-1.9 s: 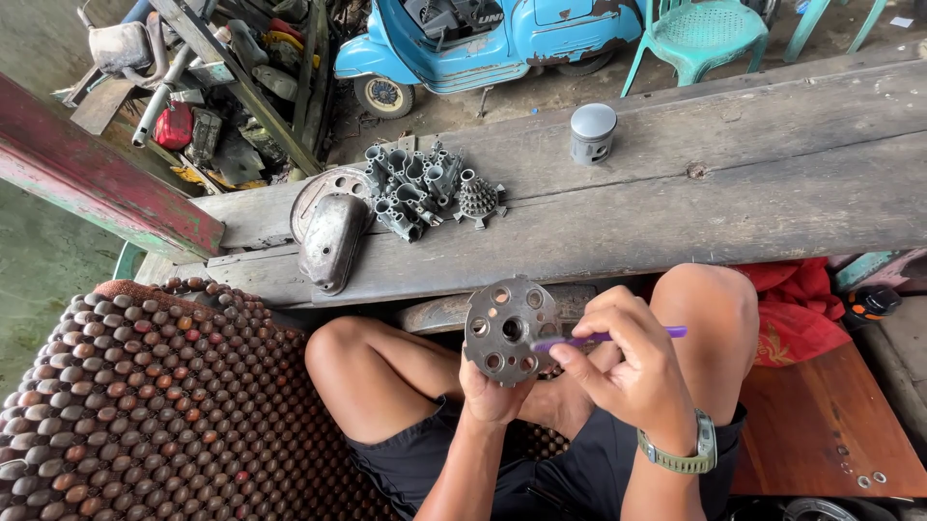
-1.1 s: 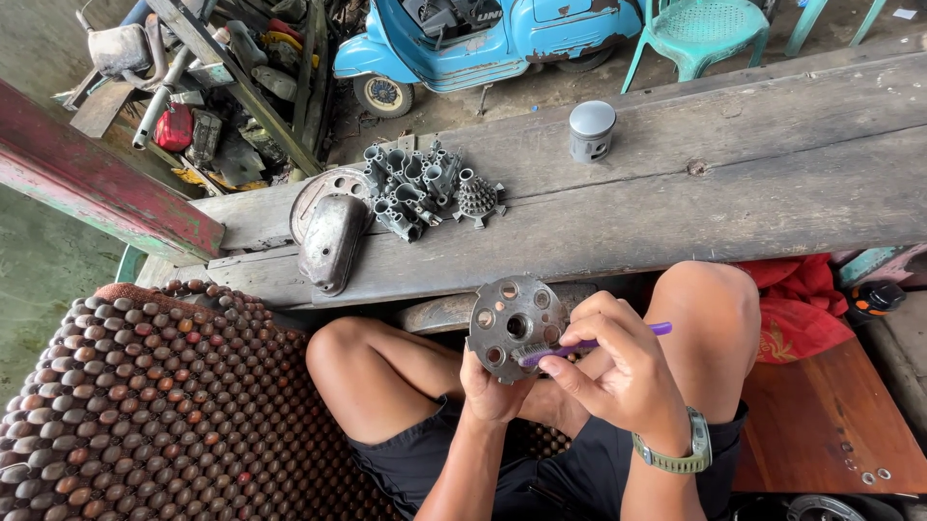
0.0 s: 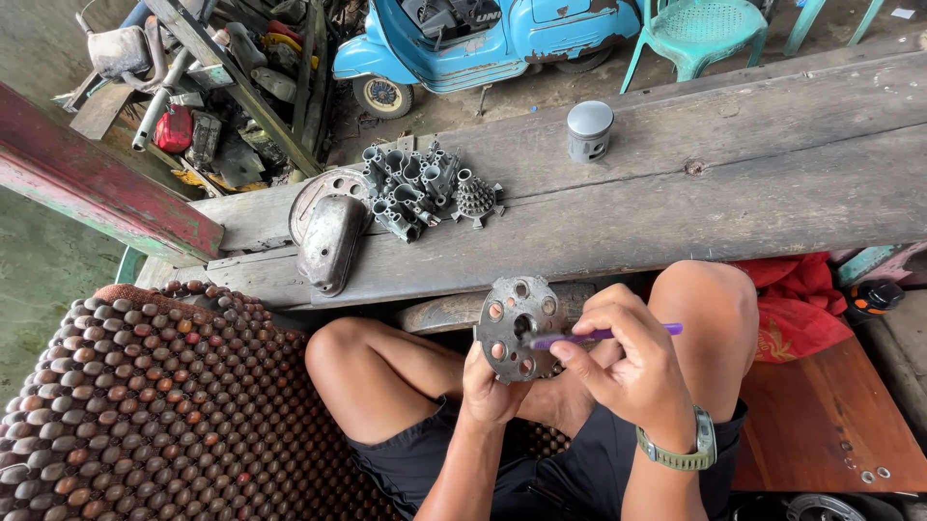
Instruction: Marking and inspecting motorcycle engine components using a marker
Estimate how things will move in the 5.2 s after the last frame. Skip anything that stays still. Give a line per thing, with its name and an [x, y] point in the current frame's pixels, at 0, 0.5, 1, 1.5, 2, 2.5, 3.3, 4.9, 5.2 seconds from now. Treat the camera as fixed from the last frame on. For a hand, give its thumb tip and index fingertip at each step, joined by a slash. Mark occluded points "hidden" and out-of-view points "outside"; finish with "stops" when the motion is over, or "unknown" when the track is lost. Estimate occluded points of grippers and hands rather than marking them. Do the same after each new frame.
purple toothbrush: [604, 334] [605, 338] [598, 335] [596, 336] [601, 333] [595, 338] [586, 342] [598, 331] [605, 328]

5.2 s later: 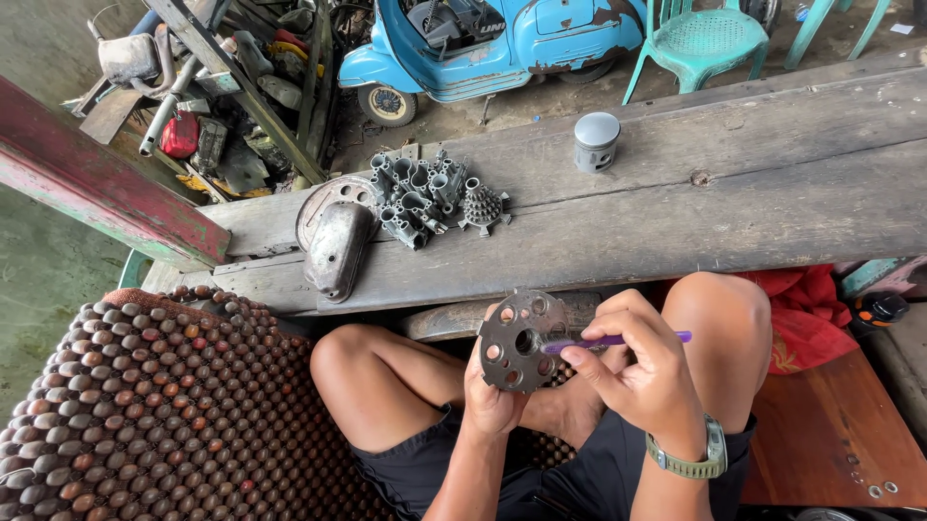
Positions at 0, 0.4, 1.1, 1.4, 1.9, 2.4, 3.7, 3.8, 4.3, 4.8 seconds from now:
purple toothbrush: [614, 340] [601, 347] [598, 350] [601, 349] [611, 343] [607, 346] [611, 344] [614, 344] [601, 355] [606, 347]

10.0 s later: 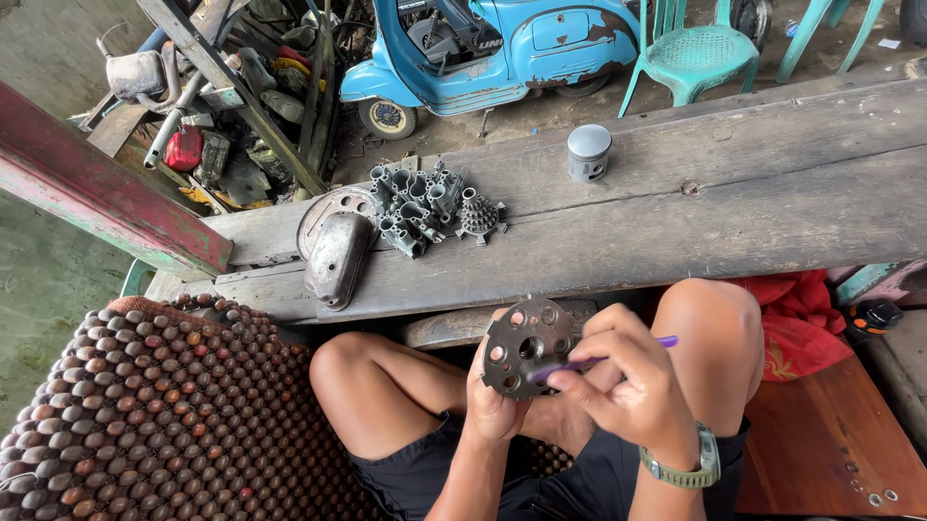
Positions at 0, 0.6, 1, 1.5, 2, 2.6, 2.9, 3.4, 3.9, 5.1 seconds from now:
round metal clutch plate with holes: hidden [516, 347] [517, 348] [528, 348] [522, 350] [529, 345] [526, 347] [538, 332] [572, 242] [555, 218]
purple toothbrush: [600, 359] [611, 347] [609, 350] [590, 365] [612, 350] [592, 361] [593, 361] [622, 338] [638, 238] [640, 198]
right hand: [557, 372]/[579, 357] [566, 364]/[583, 351] [564, 365]/[583, 351] [552, 378]/[572, 362] [566, 368]/[584, 353] [553, 374]/[575, 356] [553, 373]/[576, 357] [575, 350]/[596, 337] [599, 254]/[622, 237] [612, 210]/[610, 207]

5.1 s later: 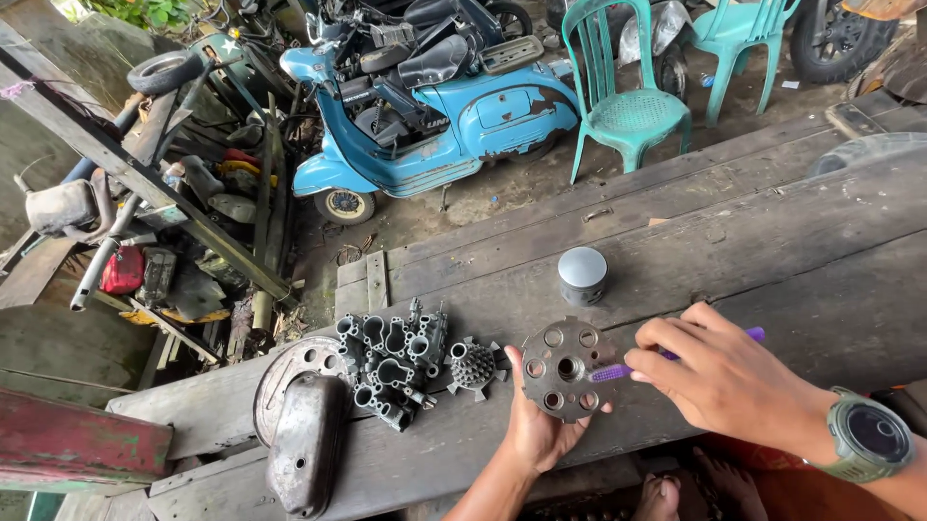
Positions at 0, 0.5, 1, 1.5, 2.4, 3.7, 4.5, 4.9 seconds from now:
round metal clutch plate with holes: [566, 369] [580, 387] [559, 380] [560, 381] [559, 382] stops
purple toothbrush: [671, 356] [665, 370] [641, 361] [647, 343] [642, 350] [637, 363] [640, 338] [638, 348]
left hand: [509, 348]/[594, 340] [527, 366]/[600, 355] [502, 370]/[580, 348] [503, 376]/[578, 341] [501, 376]/[575, 344] stops
right hand: [639, 371]/[636, 368] [648, 383]/[639, 379] [626, 378]/[614, 370] [635, 365]/[618, 355] [644, 373]/[612, 362] [651, 386]/[612, 371] [636, 368]/[610, 355] [631, 371]/[609, 360]

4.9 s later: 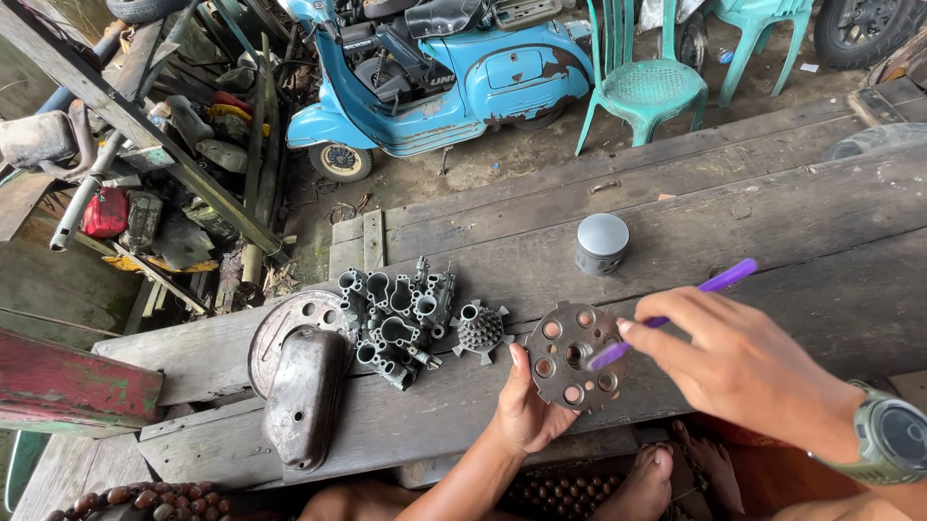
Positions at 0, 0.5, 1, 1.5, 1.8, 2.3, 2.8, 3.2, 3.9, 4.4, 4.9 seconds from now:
purple toothbrush: [663, 318] [664, 311] [668, 313] [678, 304] [677, 311] [679, 305] [666, 326] [669, 318] [672, 310] [663, 328] [671, 309]
left hand: [514, 345]/[594, 318] [513, 348]/[592, 320] [514, 349]/[589, 319] [524, 362]/[567, 324] [520, 365]/[584, 315] [519, 360]/[590, 322] [511, 356]/[583, 325] [506, 353]/[582, 322] stops
right hand: [653, 341]/[632, 329] [655, 337]/[634, 328] [659, 329]/[636, 323] [663, 322]/[644, 314] [663, 328]/[643, 321] [667, 330]/[642, 321] [666, 340]/[636, 333] [665, 339]/[640, 333] [668, 336]/[644, 331] [666, 343]/[636, 336] [662, 335]/[641, 330]

